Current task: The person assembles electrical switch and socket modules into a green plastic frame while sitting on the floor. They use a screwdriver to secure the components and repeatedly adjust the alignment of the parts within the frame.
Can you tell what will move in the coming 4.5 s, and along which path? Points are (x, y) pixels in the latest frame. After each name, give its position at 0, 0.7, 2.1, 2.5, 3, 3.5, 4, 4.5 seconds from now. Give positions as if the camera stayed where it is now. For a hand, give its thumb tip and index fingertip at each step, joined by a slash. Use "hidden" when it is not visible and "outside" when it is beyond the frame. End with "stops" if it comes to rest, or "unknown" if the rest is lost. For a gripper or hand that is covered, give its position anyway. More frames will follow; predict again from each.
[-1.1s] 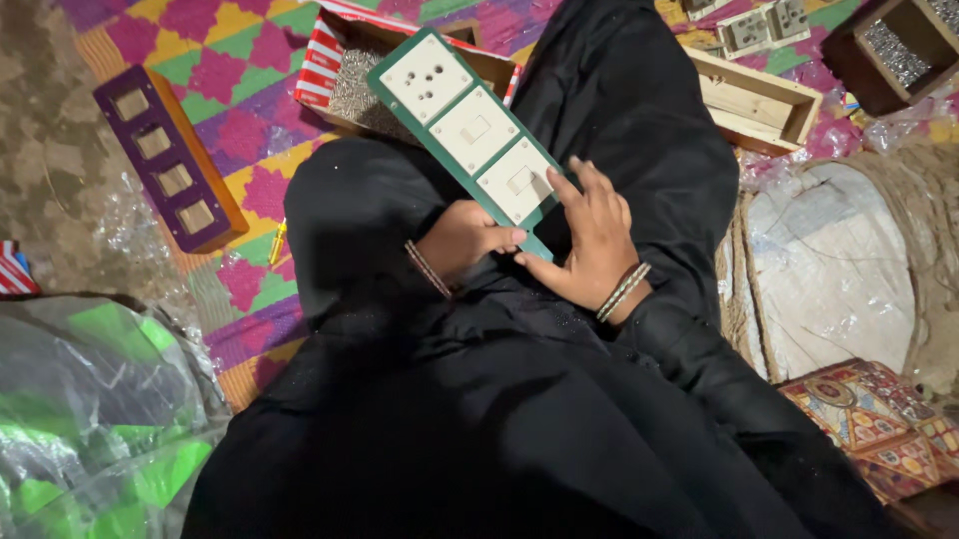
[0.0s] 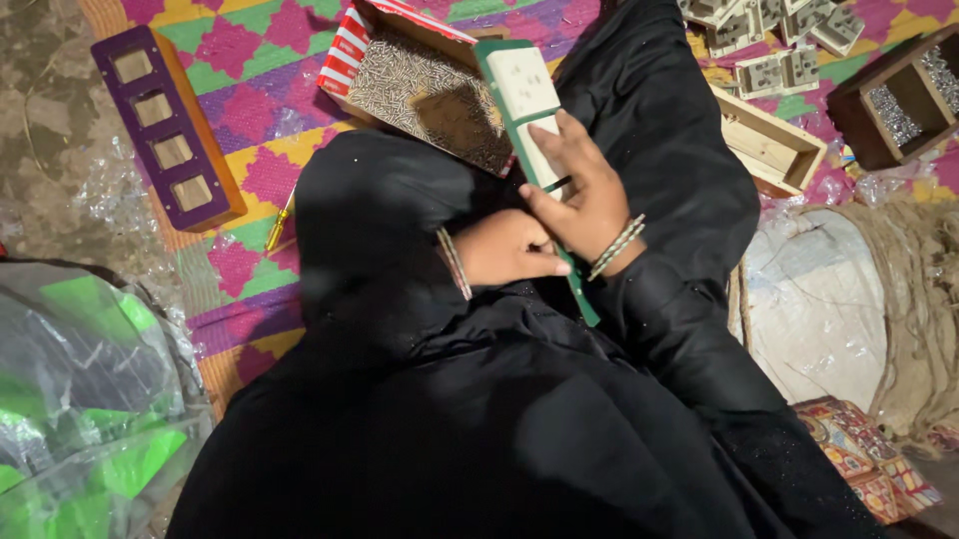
green switchboard frame with white modules: (539, 172) (596, 177) (598, 197) (590, 192) (587, 191) (580, 219) (576, 210) (578, 196)
red-and-white striped cardboard box of screws: (424, 90) (421, 76) (298, 77) (283, 69) stops
left hand: (563, 269)/(546, 263) (461, 144)/(459, 141) (351, 117)/(351, 115) (406, 79)/(401, 64) (477, 132)/(467, 131) (488, 93)/(488, 89) (478, 103)/(480, 101) (485, 117)/(477, 112)
right hand: (530, 191)/(536, 129) (611, 159)/(586, 114) (605, 166)/(580, 128) (597, 164)/(575, 126) (590, 163)/(568, 128) (586, 178)/(572, 146) (576, 170)/(568, 140) (579, 157)/(566, 125)

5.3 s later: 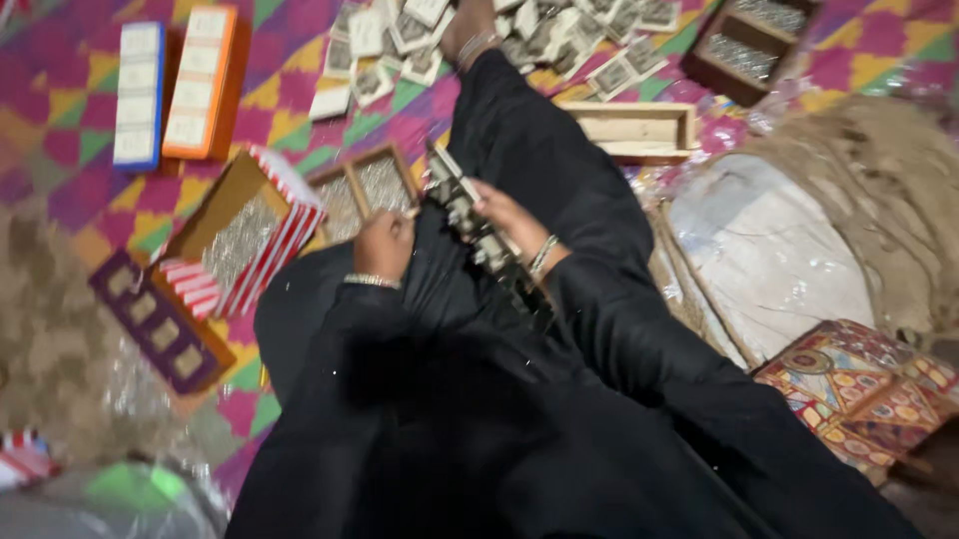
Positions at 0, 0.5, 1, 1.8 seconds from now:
left hand: (409, 217)/(403, 221) (444, 202)/(443, 197) (443, 199)/(443, 196) (447, 181)/(441, 183)

